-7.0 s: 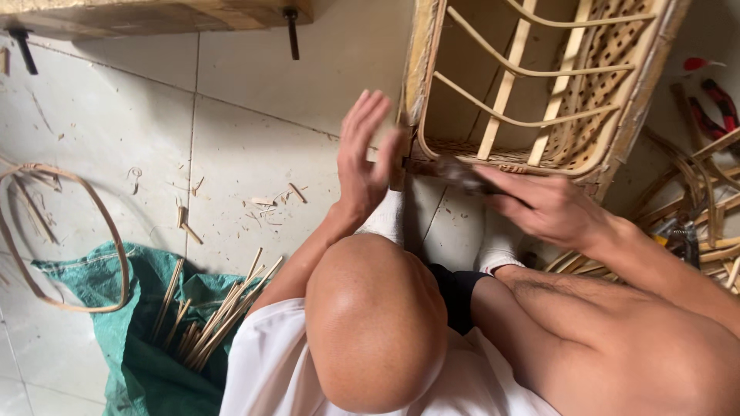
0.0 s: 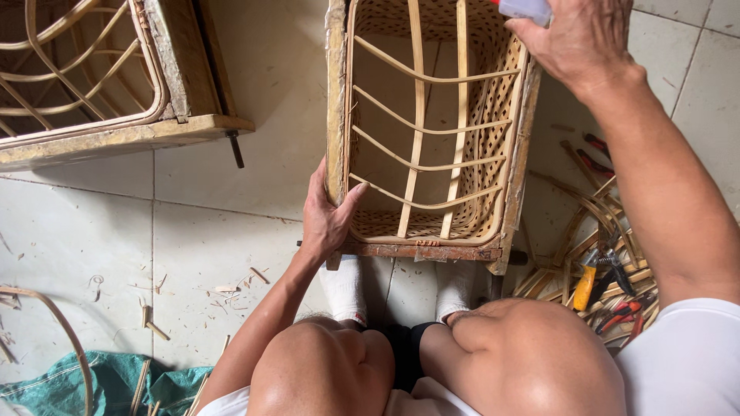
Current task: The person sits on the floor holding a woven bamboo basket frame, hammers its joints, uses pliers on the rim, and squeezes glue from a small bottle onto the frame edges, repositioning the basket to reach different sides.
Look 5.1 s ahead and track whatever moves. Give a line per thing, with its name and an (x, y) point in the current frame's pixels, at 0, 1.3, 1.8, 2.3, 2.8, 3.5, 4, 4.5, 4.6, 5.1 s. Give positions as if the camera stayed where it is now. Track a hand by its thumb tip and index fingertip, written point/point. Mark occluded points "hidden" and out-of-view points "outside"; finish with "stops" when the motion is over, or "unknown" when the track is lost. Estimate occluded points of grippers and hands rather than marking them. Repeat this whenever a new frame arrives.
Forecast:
woven bamboo basket in wooden frame: (428, 121) (424, 124) (426, 130) (427, 129) (431, 134) (430, 135) (431, 133) (432, 136) (430, 141) (420, 163)
small glue bottle with red nozzle: (524, 8) (558, 13) (553, 109) (541, 92) (539, 139) (530, 173) (522, 208) (519, 213) (516, 225) (503, 266)
left hand: (364, 188)/(330, 150) (359, 188)/(327, 152) (359, 188)/(330, 153) (359, 187)/(330, 152) (363, 184)/(334, 149) (365, 179)/(335, 145) (365, 176)/(336, 142) (366, 171)/(340, 137) (365, 171)/(338, 137) (348, 174)/(323, 140)
right hand: (513, 29)/outside (555, 33)/(577, 19) (557, 110)/(541, 114) (550, 84)/(528, 103) (551, 133)/(528, 146) (542, 171)/(521, 180) (531, 203)/(513, 208) (529, 209)/(510, 217) (525, 221)/(507, 228) (502, 269)/(496, 264)

